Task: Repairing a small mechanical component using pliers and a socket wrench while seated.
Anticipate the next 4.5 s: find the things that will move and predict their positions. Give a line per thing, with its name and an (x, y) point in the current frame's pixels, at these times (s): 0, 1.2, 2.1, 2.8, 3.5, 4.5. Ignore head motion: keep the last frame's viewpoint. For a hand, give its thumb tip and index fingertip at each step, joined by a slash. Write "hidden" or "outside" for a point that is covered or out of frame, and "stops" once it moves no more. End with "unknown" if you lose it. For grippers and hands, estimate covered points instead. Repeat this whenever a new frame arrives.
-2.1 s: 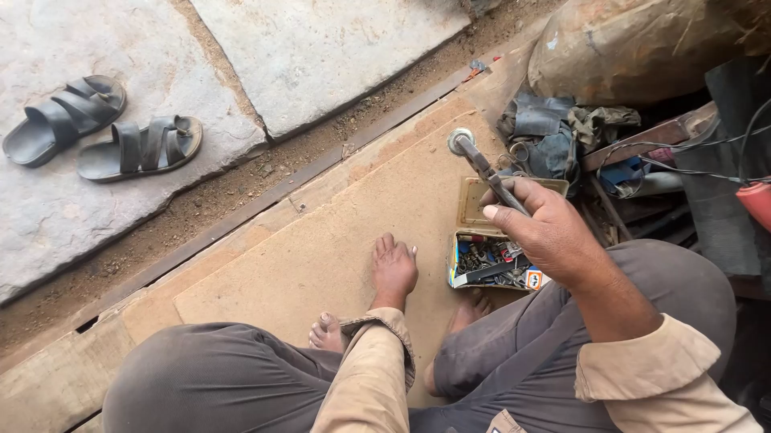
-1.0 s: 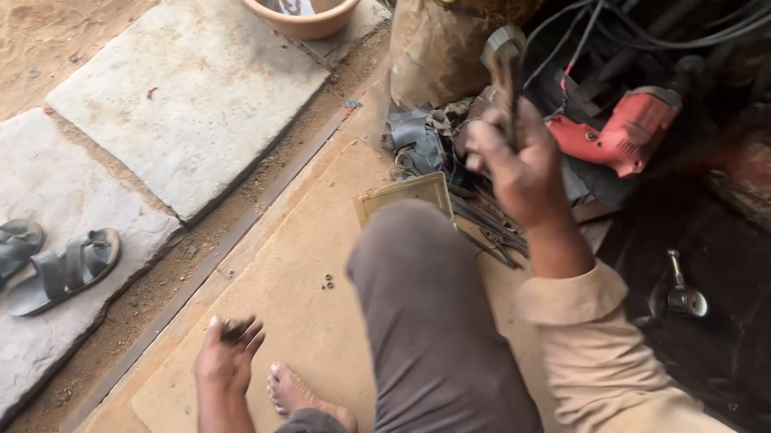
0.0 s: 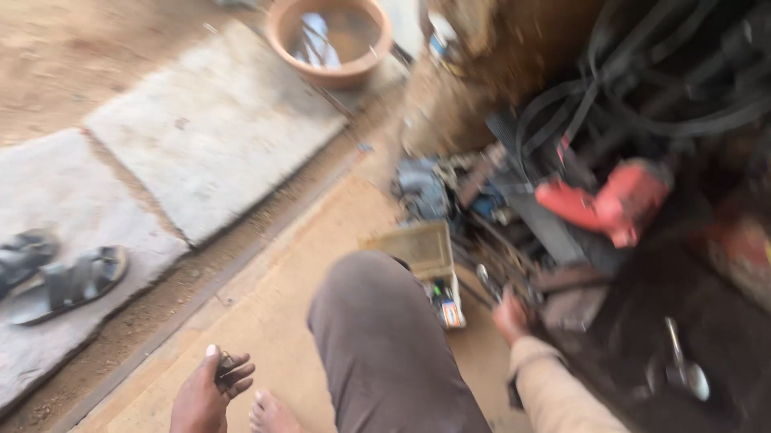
large combination pliers: (500, 296) (321, 290) (306, 300) (304, 303) (294, 320) (307, 301)
slim dark pliers: (479, 292) (298, 322) (301, 322) (282, 326) (266, 318) (248, 289)
round metal valve base with stem: (484, 273) (291, 243) (278, 265) (278, 265) (268, 285) (281, 263)
small brass fitting: (225, 360) (208, 308) (246, 292) hidden hidden (206, 277)
left hand: (205, 351)/(228, 361) (182, 311)/(215, 308) (230, 293)/(254, 286) (216, 301)/(246, 291) (182, 311)/(221, 290) (247, 300)/(272, 301)
right hand: (498, 304)/(506, 287) (319, 339)/(320, 312) (295, 343)/(300, 323) (283, 352)/(295, 327) (266, 384)/(279, 330) (280, 342)/(285, 314)

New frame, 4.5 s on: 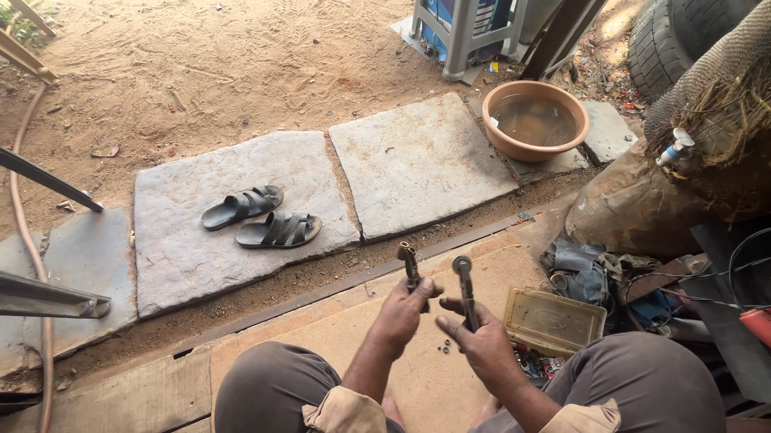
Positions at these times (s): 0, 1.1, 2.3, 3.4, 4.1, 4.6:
large combination pliers: (469, 303) (489, 284) (492, 278) (487, 284) stops
slim dark pliers: (413, 277) (403, 304) (439, 341) (436, 350) (435, 349) (433, 331)
round metal valve base with stem: (461, 265) (474, 248) (489, 237) (477, 243) stops
small brass fitting: (404, 250) (427, 293) (466, 308) (459, 312) (455, 313) (445, 302)
left hand: (427, 279)/(437, 291) (411, 310)/(396, 312) (457, 351)/(451, 366) (453, 353)/(451, 363) (453, 353)/(446, 371) (459, 362)/(435, 361)
right hand: (439, 323)/(442, 307) (481, 311)/(476, 302) (473, 312)/(473, 293) (465, 321)/(465, 301) (464, 319)/(464, 300) (467, 310)/(466, 295)

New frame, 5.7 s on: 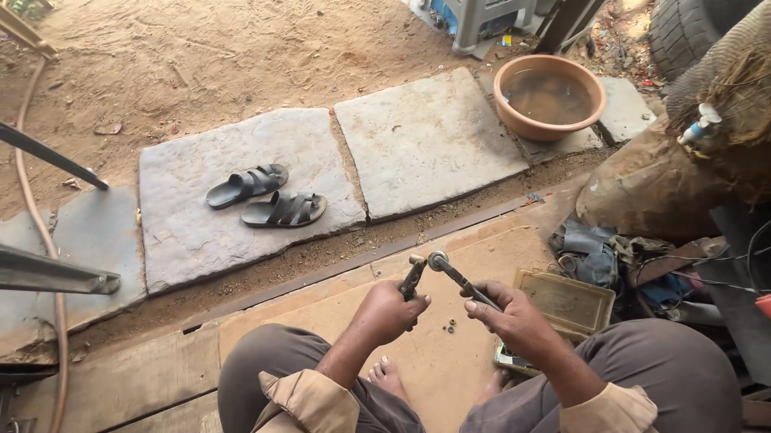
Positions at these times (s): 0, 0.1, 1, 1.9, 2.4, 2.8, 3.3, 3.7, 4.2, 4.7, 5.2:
large combination pliers: (469, 287) (468, 289) (477, 281) (445, 281) (437, 281) (440, 279) (458, 268) (458, 268) (450, 273) stops
slim dark pliers: (410, 286) (410, 286) (428, 322) (425, 327) (419, 326) (424, 324) (431, 326) stops
round metal valve base with stem: (437, 260) (436, 263) (455, 255) (423, 252) (416, 254) (419, 249) (445, 237) (448, 237) (438, 243) stops
small brass fitting: (417, 259) (417, 258) (442, 298) (435, 300) (427, 300) (433, 297) (440, 293) (438, 295) (432, 294) (431, 293) (436, 300)
left hand: (429, 301)/(413, 313) (429, 301)/(414, 314) (443, 338)/(425, 346) (444, 334)/(434, 341) (440, 330)/(430, 338) (442, 326)/(441, 333) (439, 325)/(442, 325) (433, 325)/(438, 328) (433, 323)/(439, 316) (427, 305)/(439, 316) (435, 319)/(440, 322)
right hand: (467, 305)/(463, 297) (467, 307)/(467, 298) (471, 300)/(472, 297) (435, 304)/(437, 293) (430, 303)/(431, 293) (435, 302)/(432, 290) (444, 293)/(447, 276) (443, 295)/(449, 277) (434, 302)/(442, 284) (437, 295)/(442, 282) (440, 292)/(443, 286)

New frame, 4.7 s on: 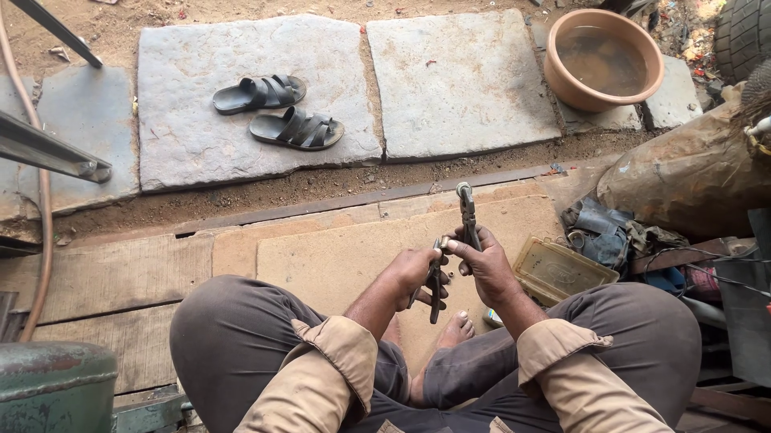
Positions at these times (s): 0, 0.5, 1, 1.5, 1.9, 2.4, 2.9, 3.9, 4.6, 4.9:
large combination pliers: (469, 224) (468, 227) (467, 228) (466, 224) (454, 233) (444, 246) (428, 268) (433, 264) (433, 251) (435, 253)
slim dark pliers: (435, 278) (434, 276) (436, 272) (421, 256) (418, 260) (395, 265) (395, 266) (389, 260) (398, 265) (391, 264)
round metal valve base with stem: (463, 189) (460, 195) (459, 196) (457, 192) (436, 205) (422, 217) (399, 244) (383, 245) hidden hidden
small brass fitting: (443, 242) (447, 249) (440, 239) (434, 228) (427, 224) hidden hidden hidden hidden hidden
left hand: (437, 253)/(446, 265) (442, 268)/(446, 272) (445, 271)/(444, 276) (431, 251)/(422, 221) (433, 227)/(425, 225) (396, 208)/(404, 219) (385, 206)/(401, 221) (380, 200)/(399, 211) (402, 208)/(418, 217) (405, 218)/(402, 229)
right hand: (451, 244)/(457, 232) (454, 241)/(457, 236) (452, 242)/(456, 238) (461, 238)/(456, 235) (449, 250)/(456, 239) (448, 254)/(439, 266) (438, 274)/(426, 282) (449, 262)/(428, 274) (445, 255)/(427, 259) (451, 256)/(430, 258)

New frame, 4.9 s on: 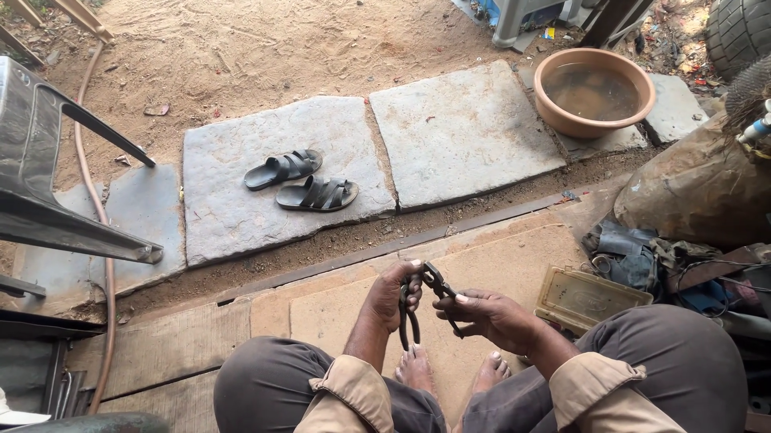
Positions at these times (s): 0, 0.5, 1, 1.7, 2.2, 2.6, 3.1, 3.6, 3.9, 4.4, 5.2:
large combination pliers: (447, 293) (451, 311) (451, 292) (439, 287) (409, 281) (404, 283) (383, 271) (385, 270) (385, 271) (397, 276) (401, 276)
slim dark pliers: (406, 308) (384, 309) (396, 308) (431, 326) (437, 310) (445, 309) (448, 302) (442, 308) (442, 309) (445, 309) (466, 276)
round metal valve base with stem: hidden hidden hidden hidden (426, 290) (413, 287) (395, 283) (400, 286) (397, 286) (406, 288) (447, 246)
small brass fitting: hidden (423, 292) (430, 269) (420, 264) (380, 264) (376, 269) (352, 261) (358, 262) (358, 262) (368, 263) (390, 250)
left hand: (414, 263)/(413, 274) (426, 290)/(422, 289) (412, 260)/(411, 282) (463, 288)/(460, 294) (411, 264)/(424, 269) (400, 262)/(417, 268) (377, 252)/(397, 252) (381, 252)/(401, 255) (380, 252)/(401, 256) (395, 256)/(414, 261) (418, 264)/(418, 282)
right hand: (463, 295)/(443, 299) (468, 310)/(445, 318) (470, 310)/(462, 308) (469, 290)/(448, 311) (429, 337)/(433, 293) (454, 323)/(447, 308) (446, 319)/(448, 322) (439, 325)/(444, 327) (438, 325)/(441, 321) (435, 321)/(446, 330) (459, 295)/(457, 289)

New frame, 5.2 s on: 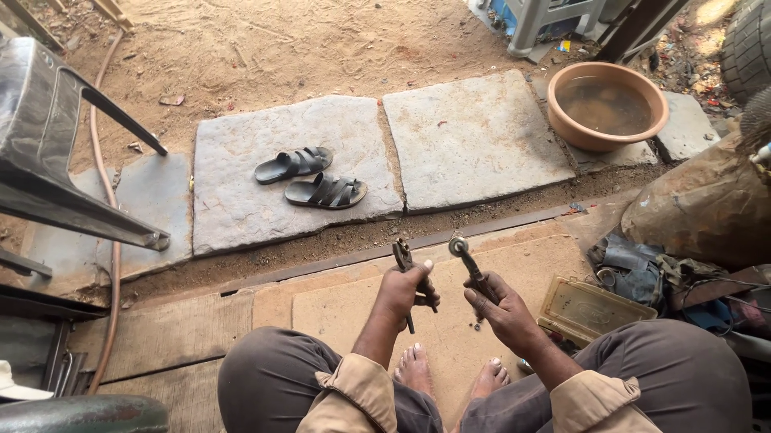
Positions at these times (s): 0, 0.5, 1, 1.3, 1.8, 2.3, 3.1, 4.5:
large combination pliers: (411, 272) (417, 277) (432, 273) (423, 274) (419, 276) (394, 361) (405, 374) (405, 389)
slim dark pliers: (476, 277) (460, 290) (467, 286) (454, 293) (479, 279) (454, 327) (459, 352) (454, 369)
round metal valve base with stem: (458, 245) (442, 261) (455, 253) (438, 263) (453, 249) (419, 309) (424, 343) (421, 364)
small brass fitting: (401, 245) (405, 255) (422, 244) (414, 244) (422, 247) (397, 327) (413, 342) (410, 361)
left hand: (428, 262)/(427, 279) (425, 263)/(434, 283) (453, 281)/(450, 276) (442, 285)/(445, 286) (431, 296)/(435, 296) (403, 385)/(417, 378) (416, 404)/(419, 410) (414, 424)/(415, 430)
right hand: (468, 294)/(466, 288) (430, 333)/(457, 301) (438, 318)/(457, 300) (435, 323)/(447, 308) (471, 290)/(471, 285) (454, 338)/(457, 341) (454, 370)/(470, 353) (474, 380)/(464, 362)

